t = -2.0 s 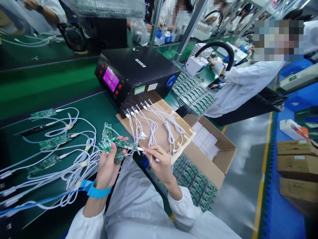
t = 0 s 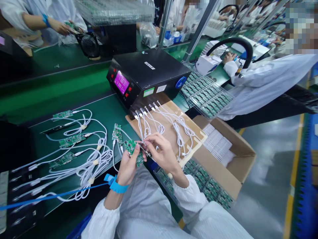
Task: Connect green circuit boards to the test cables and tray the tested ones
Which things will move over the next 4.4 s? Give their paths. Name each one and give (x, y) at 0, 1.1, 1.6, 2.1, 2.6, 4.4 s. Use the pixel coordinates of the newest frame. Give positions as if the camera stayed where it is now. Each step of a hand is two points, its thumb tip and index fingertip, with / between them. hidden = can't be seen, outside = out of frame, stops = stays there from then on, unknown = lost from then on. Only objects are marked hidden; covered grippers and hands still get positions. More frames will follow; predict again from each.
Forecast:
green circuit board: (138, 158) (136, 154) (137, 152) (135, 161) (155, 150) (160, 153)
green circuit board: (130, 147) (130, 143) (135, 147) (127, 157) (144, 148) (145, 149)
white test cable: (160, 128) (160, 128) (160, 128) (160, 128) (163, 134) hidden
left hand: (140, 144)/(144, 143) (141, 139)/(143, 140) (149, 146)/(142, 140) (134, 152)/(133, 144) (158, 144)/(152, 137) (148, 147)/(155, 140)
right hand: (147, 142)/(143, 142) (161, 145)/(156, 138) (189, 172)/(173, 162) (195, 172)/(177, 165) (181, 163)/(177, 158) unknown

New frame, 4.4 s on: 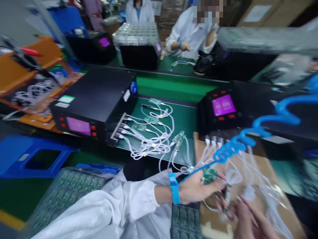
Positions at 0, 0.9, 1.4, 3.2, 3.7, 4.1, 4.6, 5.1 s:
green circuit board: (226, 197) (232, 211) (236, 214) (238, 226) stops
green circuit board: (210, 176) (215, 181) (219, 184) hidden (248, 197) (246, 195) (261, 206) (259, 211)
white test cable: hidden (258, 194) (259, 195) (294, 222) stops
white test cable: (276, 213) (276, 213) (276, 213) (275, 217) (272, 221) (270, 220) (271, 218) (260, 213)
left hand: (227, 181)/(225, 179) (242, 198)/(229, 189) (248, 204)/(232, 194) unknown

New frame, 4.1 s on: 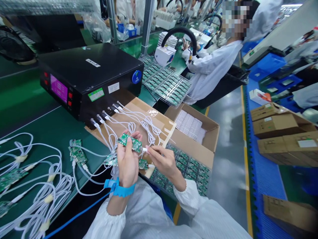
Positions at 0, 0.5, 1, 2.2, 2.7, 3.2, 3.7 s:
green circuit board: (131, 143) (135, 142) (138, 145) (145, 142) (146, 142) stops
white test cable: (155, 131) (155, 130) (155, 130) (148, 123) stops
left hand: (131, 135)/(128, 130) (136, 143)/(132, 134) (141, 145)/(136, 139) (144, 138)/(144, 137) (145, 138)/(145, 139) stops
right hand: (150, 152)/(145, 147) (152, 150)/(148, 146) (162, 145)/(162, 138) (147, 135)/(148, 133) (147, 135)/(149, 134) stops

